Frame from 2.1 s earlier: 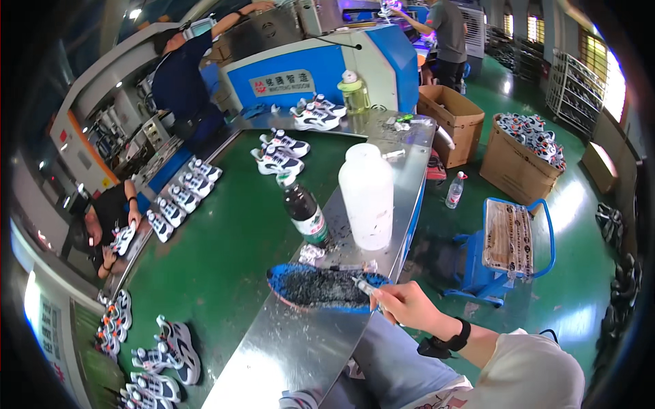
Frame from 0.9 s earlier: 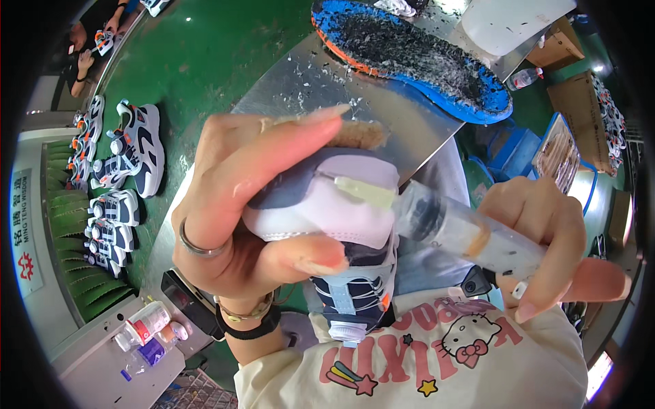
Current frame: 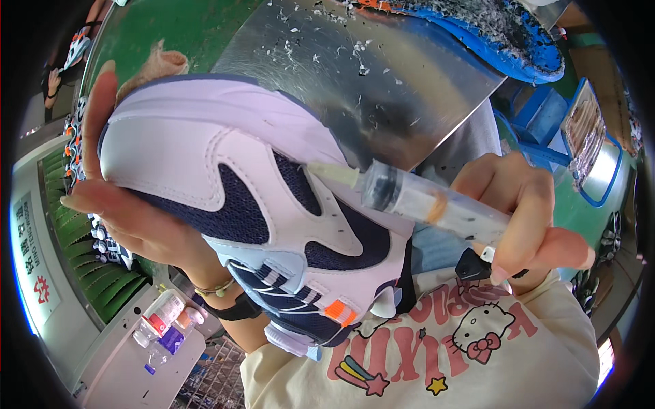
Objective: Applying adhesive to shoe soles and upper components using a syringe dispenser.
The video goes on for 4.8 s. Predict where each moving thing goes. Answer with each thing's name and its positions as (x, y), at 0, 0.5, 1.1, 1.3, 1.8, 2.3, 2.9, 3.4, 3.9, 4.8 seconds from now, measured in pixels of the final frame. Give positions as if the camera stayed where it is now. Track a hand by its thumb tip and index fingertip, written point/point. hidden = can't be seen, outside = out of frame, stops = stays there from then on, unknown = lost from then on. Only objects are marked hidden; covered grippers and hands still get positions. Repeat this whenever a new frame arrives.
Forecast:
white and navy sneaker: (266, 204) (263, 203) (265, 207) (261, 206) (254, 180) (266, 230) (312, 251) (317, 252) (325, 247) (373, 246)
stained syringe with orange band: (435, 206) (434, 233) (453, 248) (457, 249) (428, 205) (393, 238) (403, 243) (417, 278) (450, 290) (525, 286)
yellowish needle tip: (333, 173) (362, 208) (391, 221) (398, 220) (389, 176) (352, 218) (360, 220) (369, 256) (403, 263) (486, 240)
left hand: (58, 210)/(112, 83) (66, 178)/(117, 78) (119, 145)/(153, 95) (131, 141)/(161, 103) (172, 178)/(176, 155) (234, 303)/(241, 288) (324, 329)/(312, 281) (343, 328)/(328, 267) (371, 316)/(359, 256) (431, 274)/(420, 162)
right hand: (593, 262)/(496, 276) (548, 294)/(487, 286) (547, 301)/(494, 298) (537, 317)/(497, 294) (491, 236)/(452, 259) (442, 256)/(422, 278) (451, 259)/(429, 285) (458, 304)/(446, 319) (492, 325)/(475, 334) (581, 360)/(535, 348)

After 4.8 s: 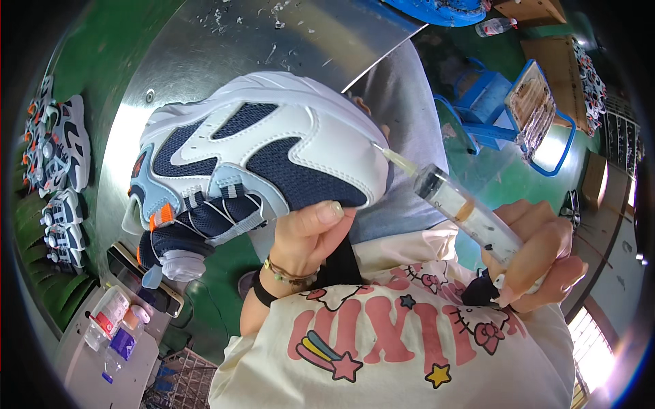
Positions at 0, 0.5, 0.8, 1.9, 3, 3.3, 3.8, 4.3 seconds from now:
white and navy sneaker: (251, 164) (228, 122) (196, 89) (65, 108) stops
stained syringe with orange band: (466, 213) (453, 183) (418, 175) outside (470, 109) hidden hidden hidden
yellowish needle tip: (399, 162) (386, 105) (351, 90) hidden hidden hidden hidden hidden
small tan rubber block: hidden hidden hidden (117, 124) (195, 56) hidden hidden hidden
left hand: (339, 211)/(329, 110) (298, 120)/(307, 52) (243, 70)/(278, 58) (91, 152)/(113, 110) (131, 90)/(173, 74) (210, 164)/(206, 160) (223, 105)/(209, 99) (103, 333)/(102, 357)
right hand: (578, 292)/(503, 295) (580, 308)/(480, 289) (493, 337)/(437, 275) outside/(424, 26) (469, 194)/(486, 183) unknown

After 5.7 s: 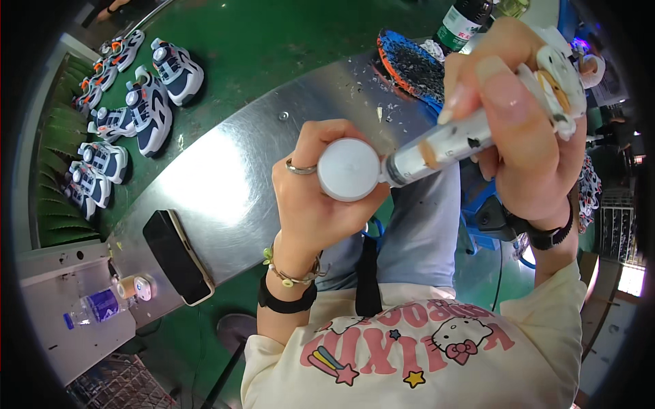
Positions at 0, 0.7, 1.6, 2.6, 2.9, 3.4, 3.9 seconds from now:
stained syringe with orange band: (450, 143) (402, 124) (410, 75) (446, 234) (448, 242) (447, 239) (443, 230)
white bottle with red cartoon label: (348, 184) (308, 192) (384, 240) (411, 280) (419, 286) (419, 288) (420, 296)
white bottle cap: (349, 169) (382, 157) (399, 186) hidden hidden hidden hidden
left hand: (385, 168)/(355, 136) (401, 165)/(372, 127) (420, 209)/(408, 158) (444, 234)/(445, 254) (457, 242)/(454, 261) (459, 246)/(455, 263) (460, 238)/(456, 256)
right hand: (498, 66)/(474, 104) (419, 51)/(422, 59) (407, 102)/(409, 98) (456, 214)/(448, 223) (456, 220)/(449, 222) (459, 219)/(462, 198) (455, 207)/(455, 191)

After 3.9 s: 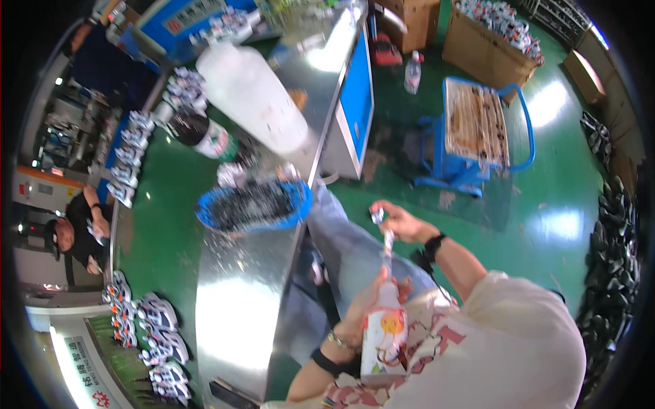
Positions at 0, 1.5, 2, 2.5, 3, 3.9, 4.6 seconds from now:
stained syringe with orange band: (388, 254) (356, 277) (361, 281) (363, 283) (366, 283) (361, 271) hidden
white bottle with red cartoon label: (385, 335) (369, 363) (372, 369) (373, 370) (372, 371) (368, 361) (325, 341)
small tan rubber block: hidden (358, 286) (364, 297) (364, 297) (366, 303) (361, 298) (273, 329)
left hand: (383, 269)/(393, 284) (330, 277)/(351, 287) (340, 282)/(359, 291) (341, 283)/(359, 292) (343, 288)/(360, 297) (326, 278)/(355, 292) (259, 338)/(265, 300)
right hand: (381, 228)/(373, 212) (338, 241)/(344, 249) (343, 249)/(348, 253) (343, 252)/(348, 254) (347, 252)/(352, 255) (345, 240)/(352, 240) (350, 132)/(347, 122)

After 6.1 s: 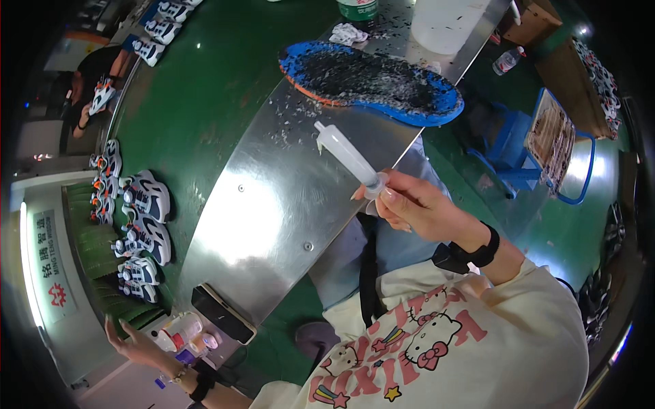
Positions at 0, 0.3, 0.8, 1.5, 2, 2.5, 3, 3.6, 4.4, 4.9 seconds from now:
clean translucent syringe: (350, 158) (399, 144) (429, 148) (407, 178) (393, 200) (422, 164) hidden hidden hidden (432, 277)
crumpled white tissue: (425, 161) (425, 161) (425, 161) (425, 161) (425, 161) (425, 161) (425, 161) (419, 163) (498, 144) (475, 292)
left hand: (121, 322)/(111, 318) (217, 98)/(215, 91) (360, 33)/(351, 30) (385, 150)/(373, 145) (345, 176)/(347, 179) (375, 173)/(373, 148) (302, 75)/(304, 76) (281, 58)/(277, 61) (276, 243)/(260, 211) (457, 281)/(448, 257)
right hand: (386, 191)/(360, 197) (427, 174)/(403, 176) (456, 170)/(446, 168) (440, 208)/(421, 201) (434, 226)/(418, 211) (466, 172)/(454, 162) (433, 170)/(431, 170) (412, 162)/(410, 165) (490, 145)/(487, 142) (483, 283)/(477, 274)

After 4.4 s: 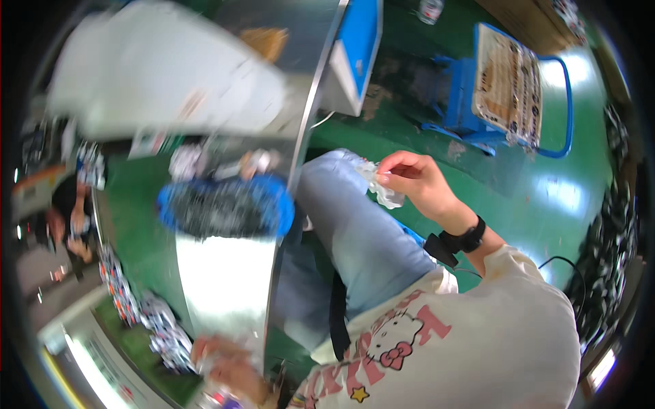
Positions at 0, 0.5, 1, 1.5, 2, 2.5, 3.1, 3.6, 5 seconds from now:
clean translucent syringe: hidden (308, 369) (285, 370) (267, 371) (252, 370) (254, 369) (246, 378) (244, 380) (230, 407)
yellowish needle tip: hidden (217, 280) (217, 280) (217, 280) (217, 280) (216, 280) (198, 318) outside hidden
crumpled white tissue: (383, 187) outside outside (235, 402) (166, 140) (160, 190) (160, 190) (160, 190) hidden
small tan rubber block: hidden hidden hidden hidden (274, 380) (272, 384) (270, 391) (269, 394) hidden
left hand: (212, 353)/(199, 333) (330, 372)/(311, 358) (323, 400)/(336, 395) (283, 361)/(270, 348) (255, 368)/(244, 362) (257, 367)/(240, 358) (245, 382)/(246, 370) (246, 386)/(242, 374) (244, 408)/(237, 395)
right hand: (386, 178)/(382, 173) (321, 393)/(300, 393) (312, 398)/(299, 408) (259, 378)/(246, 386) (205, 130)/(197, 130) (225, 257)/(216, 252) (215, 300)/(206, 301) (221, 403)/(211, 400) outside

